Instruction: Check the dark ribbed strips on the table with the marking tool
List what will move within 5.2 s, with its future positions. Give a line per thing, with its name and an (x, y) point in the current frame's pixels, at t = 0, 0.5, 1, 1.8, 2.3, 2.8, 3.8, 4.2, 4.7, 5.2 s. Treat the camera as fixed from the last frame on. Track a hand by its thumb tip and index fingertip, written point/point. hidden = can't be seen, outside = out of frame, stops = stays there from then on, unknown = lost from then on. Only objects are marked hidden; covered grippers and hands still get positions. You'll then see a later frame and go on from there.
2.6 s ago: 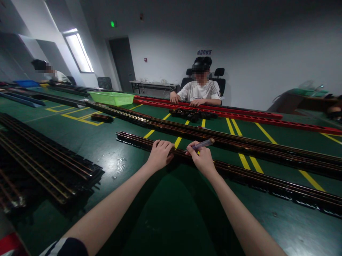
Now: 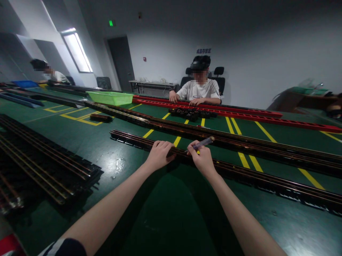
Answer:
grey marking pen: (203, 144) (202, 144) (201, 144) (203, 143) (203, 143) (203, 144) (209, 150) (213, 150) (219, 149) (220, 151)
long dark ribbed strip: (223, 169) (221, 168) (218, 168) (216, 167) (215, 166) (216, 167) (221, 168) (217, 167) (215, 166) (213, 165)
left hand: (173, 154)/(175, 148) (171, 154)/(175, 147) (168, 153)/(176, 147) (167, 153)/(175, 147) (165, 151)/(174, 147) (169, 154)/(174, 147) (177, 157)/(182, 148) (184, 160)/(186, 150) (187, 158)/(186, 150) (188, 159)/(185, 151)
right hand: (188, 146)/(188, 151) (188, 146)/(187, 150) (188, 146)/(188, 151) (189, 145)/(189, 151) (188, 146)/(188, 151) (189, 147)/(189, 152) (196, 151)/(195, 154) (198, 152)/(197, 156) (205, 151)/(203, 155) (204, 153)/(204, 157)

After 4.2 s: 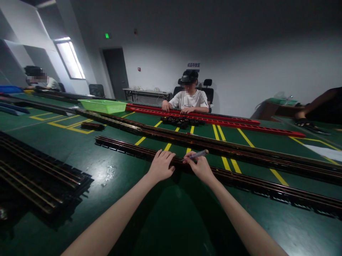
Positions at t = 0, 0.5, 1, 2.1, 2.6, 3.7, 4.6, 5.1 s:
grey marking pen: (197, 155) (203, 154) stops
long dark ribbed strip: (202, 171) (201, 170) (199, 168) (193, 167) (189, 165) (187, 165) stops
left hand: (173, 165)/(175, 156) (176, 163)/(175, 156) (176, 164)/(175, 157) (172, 161)/(175, 156) (167, 160)/(174, 155) (168, 161)/(175, 155) (176, 163)/(175, 157) (175, 162)/(176, 156)

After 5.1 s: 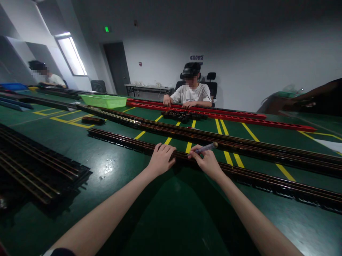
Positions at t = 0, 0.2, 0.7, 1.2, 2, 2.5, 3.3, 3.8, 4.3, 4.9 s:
long dark ribbed strip: (186, 159) (184, 159) (182, 158) (178, 157) (179, 157) (178, 157) (177, 156) (176, 156) (174, 156) (172, 155)
left hand: (175, 157)/(176, 150) (174, 156)/(176, 150) (171, 155)/(176, 150) (167, 154)/(175, 150) (167, 154)/(175, 150) (176, 158)/(175, 151) (174, 156)/(175, 150) (174, 155)/(177, 151) (172, 155)/(177, 150) (168, 154)/(176, 150)

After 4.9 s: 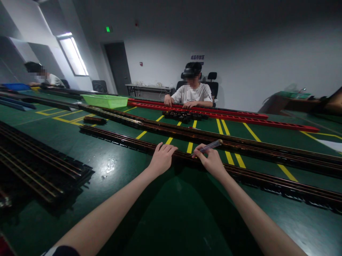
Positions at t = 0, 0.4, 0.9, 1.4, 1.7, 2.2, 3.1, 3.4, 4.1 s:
long dark ribbed strip: (174, 155) (173, 155) (173, 155) (173, 155) (173, 155) (172, 155) (168, 153) (166, 153) (165, 152)
left hand: (169, 154)/(178, 150) (171, 155)/(178, 150) (180, 159)/(177, 150) (181, 159)/(177, 152) (181, 158)/(176, 152) (180, 158)/(176, 151) (174, 155)/(177, 150) (171, 154)/(177, 149) (170, 154)/(177, 150)

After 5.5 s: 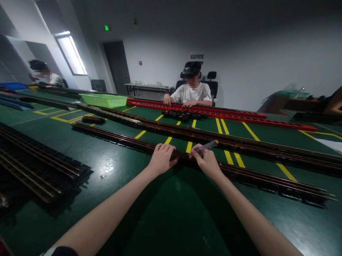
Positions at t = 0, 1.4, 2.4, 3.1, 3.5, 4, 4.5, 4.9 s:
long dark ribbed strip: (162, 151) (156, 149) (156, 149) (155, 148) (155, 148) (154, 148) (151, 148) (148, 147)
left hand: (177, 157)/(175, 151) (169, 154)/(176, 149) (180, 158)/(176, 150) (180, 157)/(175, 151) (179, 156)/(175, 150) (177, 157)/(176, 149) (175, 155)/(176, 149) (171, 154)/(176, 149)

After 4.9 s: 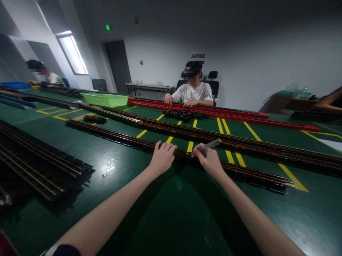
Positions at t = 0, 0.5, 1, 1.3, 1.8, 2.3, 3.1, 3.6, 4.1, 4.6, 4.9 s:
long dark ribbed strip: (150, 146) (147, 146) (147, 146) (147, 146) (146, 145) (145, 145) (144, 144) (141, 144) stops
left hand: (172, 154)/(177, 149) (170, 153)/(177, 148) (171, 153)/(178, 149) (176, 155)/(177, 149) (181, 157)/(176, 150) (178, 156)/(175, 150) (176, 155)/(177, 148) (172, 154)/(177, 148) stops

